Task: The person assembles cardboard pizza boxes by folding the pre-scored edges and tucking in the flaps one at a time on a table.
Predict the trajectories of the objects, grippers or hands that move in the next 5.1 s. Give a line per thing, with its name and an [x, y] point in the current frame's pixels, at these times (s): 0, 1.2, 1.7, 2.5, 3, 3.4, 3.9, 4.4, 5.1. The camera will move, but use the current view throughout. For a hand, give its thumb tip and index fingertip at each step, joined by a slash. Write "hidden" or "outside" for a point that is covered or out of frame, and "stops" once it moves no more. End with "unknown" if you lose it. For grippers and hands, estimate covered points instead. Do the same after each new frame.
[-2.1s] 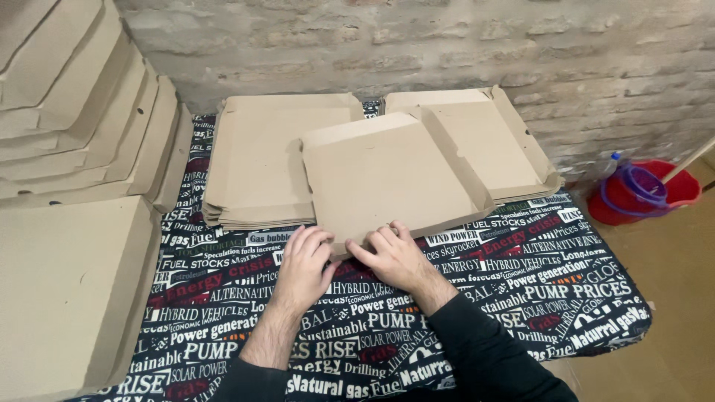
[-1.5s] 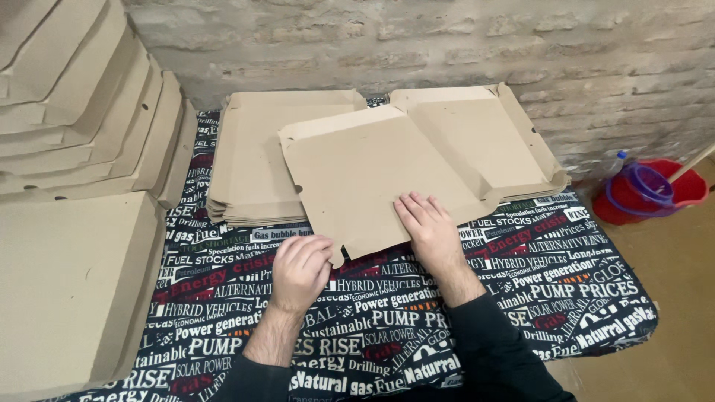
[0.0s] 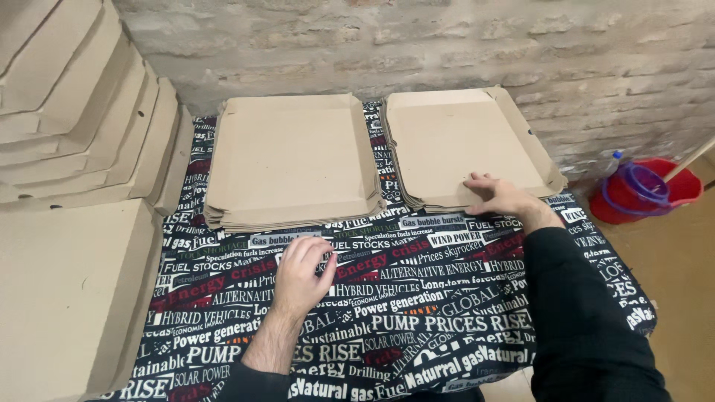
cardboard pizza box lid: [56, 296] [56, 296] [46, 300] [34, 308] outside outside [33, 318] [46, 333] [142, 332]
cardboard pizza box base tray: hidden hidden hidden hidden [14, 372] [22, 376] [55, 367] [67, 381] [159, 388]
left hand: [334, 254]/[333, 250] [207, 334]/[194, 322] outside outside outside outside outside/[42, 401] outside outside
right hand: [469, 207]/[466, 180] [474, 193]/[474, 192] [433, 238]/[431, 243] [432, 255]/[429, 256] [430, 255]/[429, 258] [431, 255]/[430, 258] [433, 255]/[431, 257] [433, 255]/[431, 258] [270, 302]/[271, 285]

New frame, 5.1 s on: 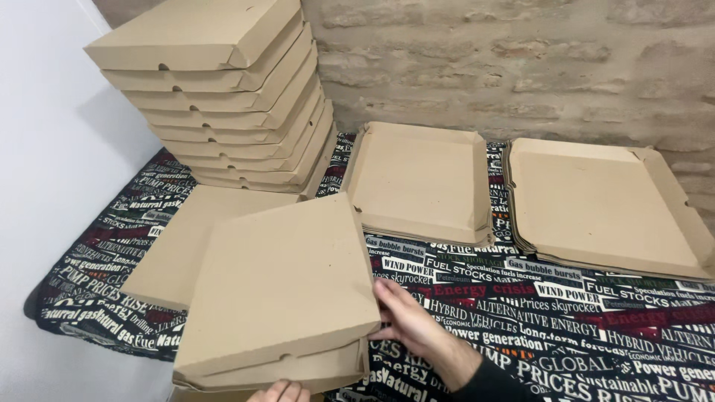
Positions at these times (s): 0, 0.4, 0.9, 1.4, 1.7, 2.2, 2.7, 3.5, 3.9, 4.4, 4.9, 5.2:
cardboard pizza box lid: [279, 281] [300, 259] [451, 221] [478, 196] [702, 141] [632, 245] [648, 254] [681, 281] stops
cardboard pizza box base tray: [277, 329] [301, 309] [427, 268] [427, 277] [438, 239] [428, 235] [417, 233] [432, 227] [431, 230] [421, 250] [413, 311] [408, 271]
left hand: [320, 394]/[305, 388] [328, 396]/[329, 384] [354, 371]/[358, 365] [399, 323]/[407, 314] [411, 311]/[434, 295] [402, 311]/[415, 302] [370, 283]/[374, 281] [439, 334]/[433, 312] [434, 332]/[433, 323] [405, 342]/[393, 342] [321, 376]/[321, 380] [277, 354]/[267, 305]
right hand: [377, 289]/[375, 279] [380, 299]/[383, 265] [509, 271]/[511, 264] [534, 266]/[554, 243] [652, 280]/outside [563, 295]/[562, 282] [571, 280]/[572, 279] [430, 303]/[436, 299] [433, 302]/[439, 301] [552, 263]/[553, 248] [495, 270]/[501, 240] [503, 288]/[509, 292]

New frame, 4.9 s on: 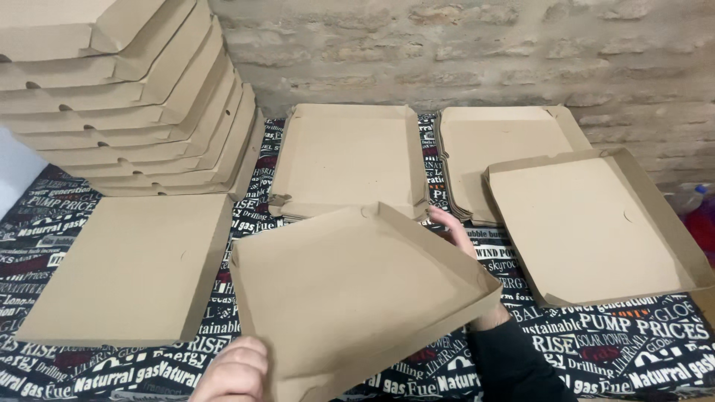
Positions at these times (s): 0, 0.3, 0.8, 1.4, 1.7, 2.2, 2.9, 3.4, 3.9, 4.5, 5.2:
cardboard pizza box base tray: [357, 299] [355, 256] [401, 209] [392, 209] [390, 206] [379, 218] [399, 207] [397, 210] [390, 216] [378, 208] [397, 201]
left hand: [254, 396]/[259, 398] [195, 385]/[180, 330] [366, 299]/[361, 275] [361, 293]/[353, 284] [351, 289]/[347, 276] [310, 292]/[304, 289] [374, 298]/[370, 280] [375, 308]/[369, 291] [353, 297]/[353, 295] [302, 276]/[241, 250] [374, 294]/[369, 286]
right hand: [436, 241]/[440, 211] [446, 257]/[452, 259] [411, 254]/[407, 252] [394, 275]/[369, 272] [401, 253]/[414, 243] [456, 236]/[463, 209] [389, 270]/[381, 264] [390, 269]/[386, 271] [461, 232]/[514, 202] [454, 234]/[465, 230] [398, 273]/[375, 266]

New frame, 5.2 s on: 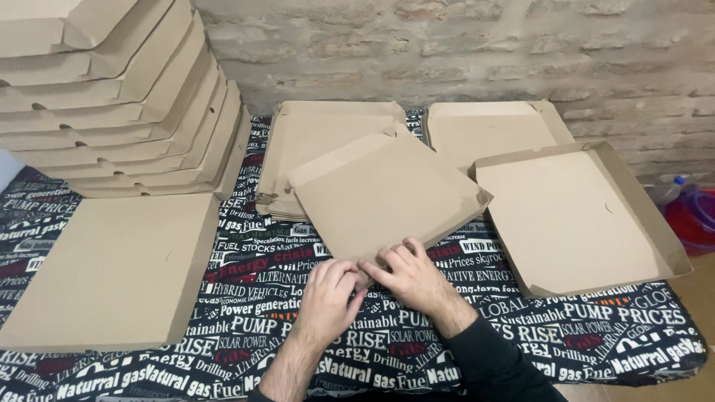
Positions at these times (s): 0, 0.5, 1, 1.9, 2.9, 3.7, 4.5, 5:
cardboard pizza box base tray: [385, 197] [377, 206] [374, 182] [316, 155] [310, 156] [329, 152] stops
left hand: [364, 290]/[359, 282] [336, 285]/[341, 293] [303, 271]/[293, 271] [304, 275]/[301, 277] [308, 237]/[303, 215] [302, 229]/[276, 203] stops
right hand: [388, 269]/[364, 263] [415, 242]/[404, 233] [424, 189]/[408, 182] [338, 210]/[311, 195] [334, 215]/[331, 200] [374, 213]/[394, 184] [402, 239]/[411, 209] [589, 282]/[564, 257]

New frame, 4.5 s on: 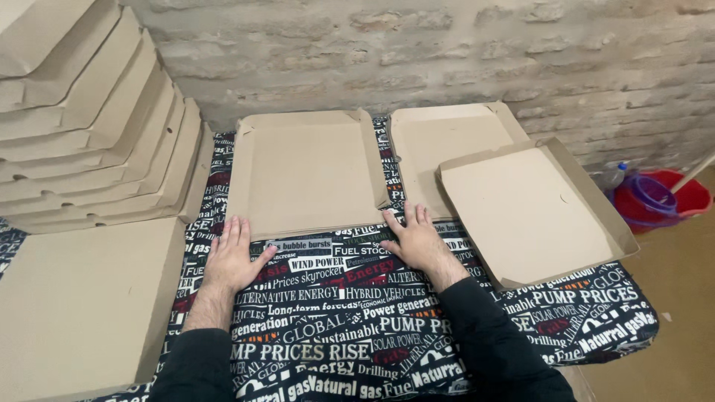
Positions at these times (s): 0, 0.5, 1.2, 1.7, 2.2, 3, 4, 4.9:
cardboard pizza box lid: [534, 212] [535, 213] [490, 186] [403, 211] [400, 212] [349, 208] [366, 206] [357, 209]
left hand: [276, 246]/[247, 223] [278, 247]/[247, 219] [320, 273]/[311, 261] [342, 286]/[341, 274] [339, 296]/[334, 287] [274, 258]/[276, 253] [361, 295]/[354, 286] [338, 288]/[330, 265]
right hand: [380, 245]/[386, 215] [557, 270]/[532, 248] [486, 221]/[479, 219] [385, 284]/[383, 277] [366, 288]/[356, 282] [429, 249]/[419, 230] [372, 272]/[362, 264] [415, 239]/[461, 204]

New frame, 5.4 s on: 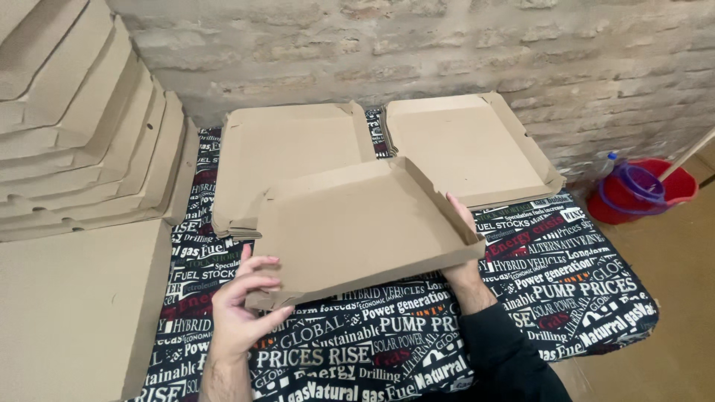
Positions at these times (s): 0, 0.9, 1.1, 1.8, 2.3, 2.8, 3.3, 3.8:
cardboard pizza box lid: [363, 229] [380, 204] [381, 204] [376, 218] [361, 204] [362, 207] [355, 210] [353, 214]
left hand: [291, 306]/[278, 283] [352, 303]/[347, 285] [354, 308]/[348, 289] [302, 291]/[293, 276] [282, 272]/[248, 246] [358, 314]/[350, 292] [353, 312]/[346, 306] [336, 300]/[330, 302]
right hand: [439, 219]/[459, 191] [366, 275]/[346, 269] [367, 272]/[353, 270] [461, 222]/[495, 197] [415, 242]/[423, 245] [371, 278]/[353, 275] [373, 268]/[362, 268] [419, 243]/[419, 246]

